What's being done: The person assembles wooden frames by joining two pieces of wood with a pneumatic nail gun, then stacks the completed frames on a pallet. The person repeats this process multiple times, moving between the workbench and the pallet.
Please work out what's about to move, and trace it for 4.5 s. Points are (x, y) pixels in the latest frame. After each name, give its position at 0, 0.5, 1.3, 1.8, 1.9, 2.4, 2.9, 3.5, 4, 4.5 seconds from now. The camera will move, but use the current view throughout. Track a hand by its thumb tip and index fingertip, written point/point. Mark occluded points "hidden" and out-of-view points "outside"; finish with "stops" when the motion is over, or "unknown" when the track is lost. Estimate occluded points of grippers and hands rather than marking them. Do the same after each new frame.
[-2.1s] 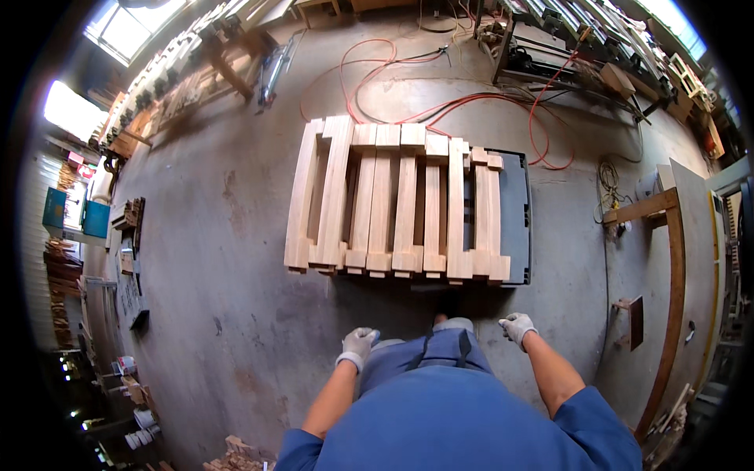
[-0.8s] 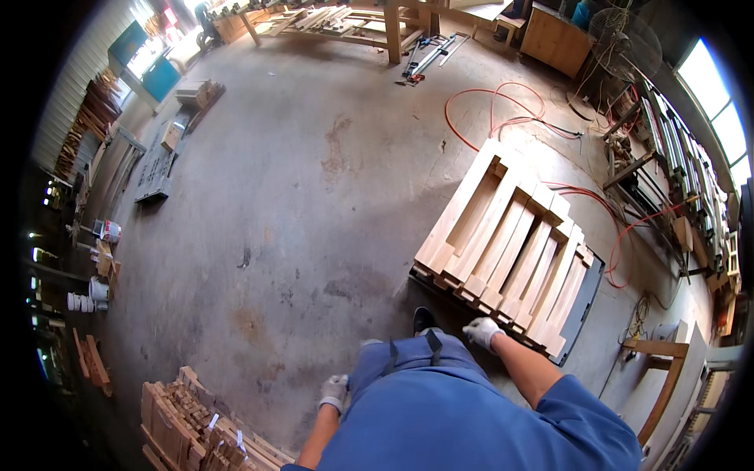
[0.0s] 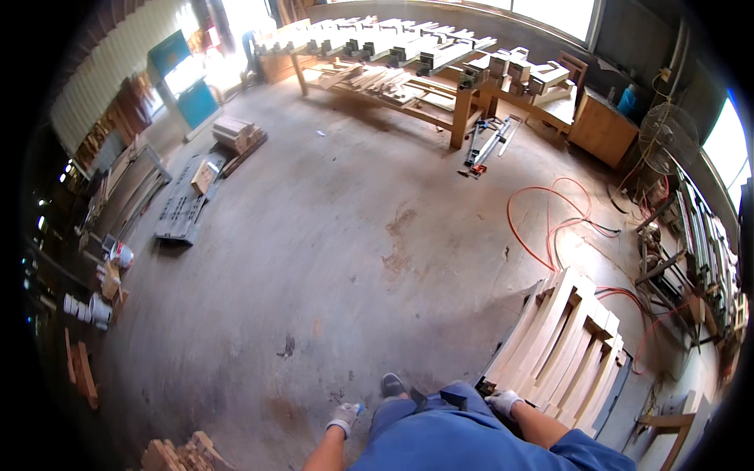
left hand: (358, 404)/(357, 410) (349, 368)/(348, 373) (381, 248)/(374, 257) (419, 161)/(416, 166) (427, 156)/(425, 161) (474, 127)/(473, 131) (511, 92)/(511, 94) (516, 58)/(516, 58) (536, 75)/(527, 73) (542, 89)/(532, 86)
right hand: (486, 400)/(490, 401) (483, 347)/(488, 353) (492, 285)/(493, 286) (488, 272)/(486, 277) (489, 265)/(489, 270) (535, 189)/(534, 192) (547, 174)/(545, 177) (565, 114)/(563, 117) (560, 93)/(554, 98) (564, 92)/(549, 95)

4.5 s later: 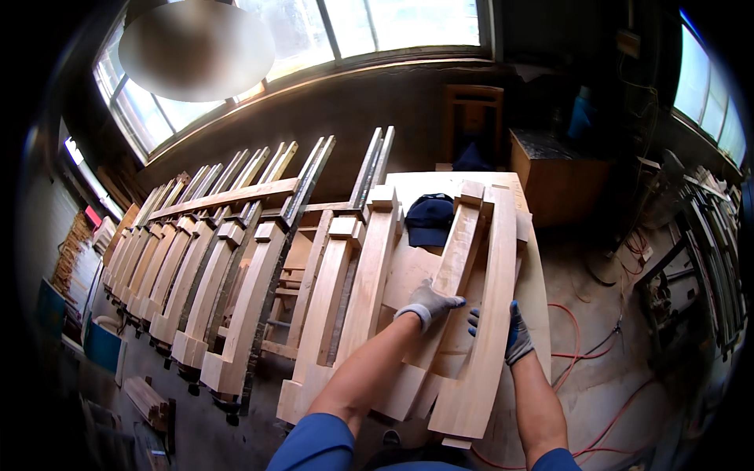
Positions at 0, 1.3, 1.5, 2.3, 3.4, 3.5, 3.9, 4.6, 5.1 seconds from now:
curved wooden leg with block ends: (492, 306) outside outside outside outside outside hidden hidden hidden
wooden leg with block ends: (442, 294) (438, 292) (435, 274) outside outside outside hidden hidden hidden
left hand: (459, 301)/(432, 282) (455, 288)/(446, 280) (456, 278)/(453, 266) outside outside outside unknown
right hand: (517, 300)/(480, 305) outside outside outside outside outside unknown

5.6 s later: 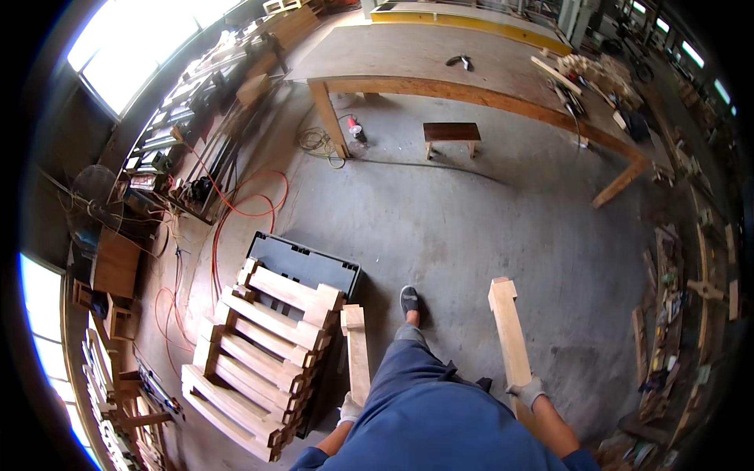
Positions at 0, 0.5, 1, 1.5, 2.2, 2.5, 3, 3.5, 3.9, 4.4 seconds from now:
curved wooden leg with block ends: (516, 363) (485, 226) (471, 115) (441, 66) (416, 44) (416, 44) (416, 44) (416, 44) (416, 44) (420, 54)
wooden leg with block ends: (358, 367) (349, 261) (374, 152) (368, 107) (363, 86) (369, 91) (386, 89) (381, 75) (396, 75) (396, 73)
black-handled pliers: (461, 61) (461, 61) (461, 61) (461, 61) (461, 61) (463, 70) (461, 70) (485, 67) (510, 96) (496, 98)
left hand: (369, 401)/(352, 394) (365, 286)/(336, 273) (388, 190)/(360, 179) (383, 128)/(359, 123) (366, 102)/(348, 96) (371, 108)/(353, 96) (369, 105)/(365, 84) (368, 76)/(381, 70) (390, 77)/(400, 72) (415, 62)/(410, 64)
right hand: (506, 391)/(519, 380) (491, 280)/(502, 269) (483, 160)/(491, 148) (461, 98)/(465, 89) (436, 60)/(447, 63) (456, 74)/(473, 76) (457, 77)/(470, 73) (485, 71)/(489, 73) (514, 96)/(511, 100) (501, 97)/(497, 101)

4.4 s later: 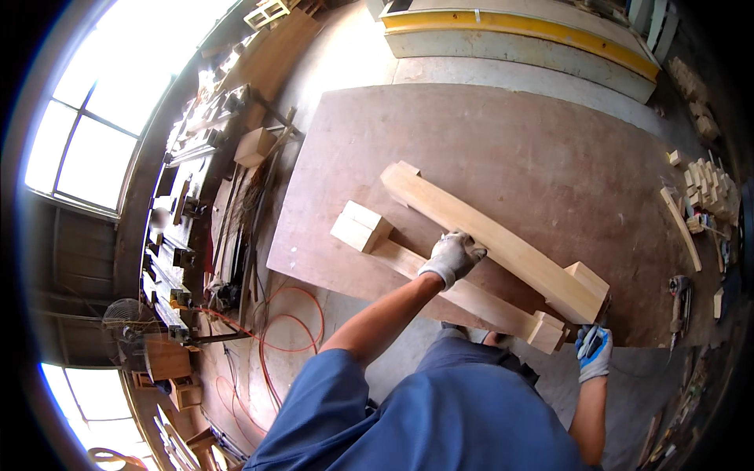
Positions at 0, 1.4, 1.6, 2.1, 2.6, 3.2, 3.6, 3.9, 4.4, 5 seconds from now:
curved wooden leg with block ends: (495, 243) (528, 191) stops
wooden leg with block ends: (448, 283) (489, 233) (488, 232) (473, 250) stops
black-handled pliers: (595, 327) (544, 378) (521, 388) (508, 382) (503, 377) (517, 378) (524, 369) (524, 367) (522, 369) (516, 377)
left hand: (484, 253)/(473, 239) (476, 232)/(490, 219) (478, 238)/(489, 224) (465, 274)/(491, 250) (482, 302)/(505, 281) (480, 308)/(514, 289) (482, 308)/(513, 289) stops
right hand: (603, 326)/(595, 325) (534, 388)/(527, 379) (504, 397)/(503, 388) (490, 391)/(485, 387) (484, 387)/(480, 385) (499, 395)/(512, 390) (509, 396)/(534, 385) (518, 394)/(539, 382) (513, 396)/(528, 389) (504, 392)/(510, 393)

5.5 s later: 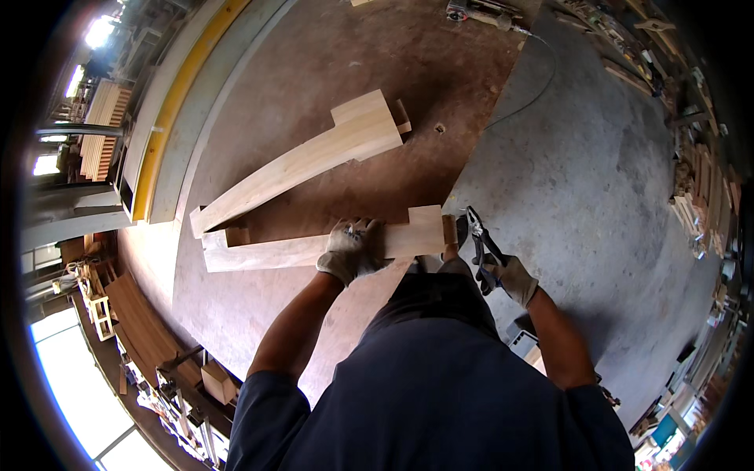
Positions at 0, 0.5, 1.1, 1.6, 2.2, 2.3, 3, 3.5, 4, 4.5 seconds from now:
wooden leg with block ends: (324, 250) (323, 249) (323, 249) (323, 249) (323, 248) (323, 249) (324, 248) (327, 244) (328, 235) (326, 246)
black-handled pliers: (482, 241) (486, 241) (478, 244) (479, 238) (484, 247) (487, 248) (482, 250) (505, 254) (503, 254) (497, 247)
left hand: (391, 254)/(383, 218) (392, 255)/(383, 221) (391, 258)/(383, 220) (390, 258)/(382, 219) (392, 257)/(384, 220) (391, 257)/(384, 220) (389, 257)/(382, 220) (341, 265)/(329, 222) (337, 257)/(327, 210) (326, 264)/(324, 225)
right hand: (484, 266)/(477, 263) (493, 264)/(495, 254) (512, 253)/(505, 229) (513, 238)/(503, 215) (502, 266)/(513, 261) (502, 265)/(511, 261) (488, 276)/(484, 274) (502, 273)/(500, 272) stops

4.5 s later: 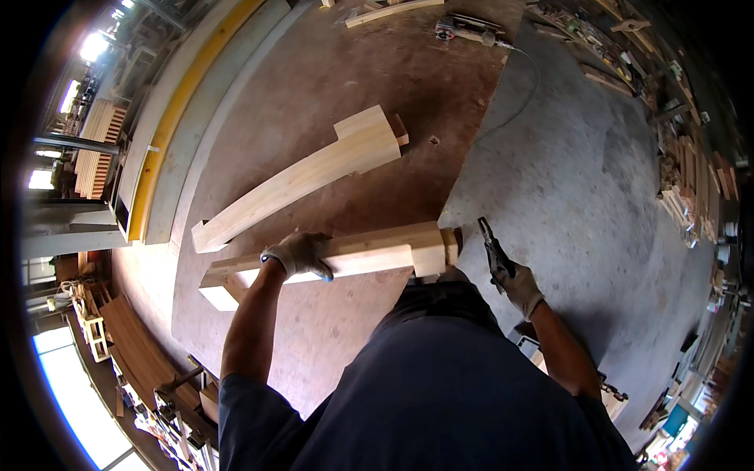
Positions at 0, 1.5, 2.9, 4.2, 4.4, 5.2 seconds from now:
wooden leg with block ends: (330, 258) (297, 254) (293, 260) (293, 260) (293, 260) (310, 251)
black-handled pliers: (494, 251) (447, 227) (368, 246) (368, 246) (368, 246) (413, 236)
left hand: (330, 275)/(327, 237) (389, 233)/(386, 220) (431, 228)/(437, 236) (449, 222)/(439, 218) (429, 203)/(429, 215) (372, 260)/(352, 220)
right hand: (496, 274)/(494, 272) (461, 249)/(458, 226) (419, 249)/(424, 246) (406, 266)/(412, 261) (383, 286)/(386, 282) (443, 251)/(445, 226)

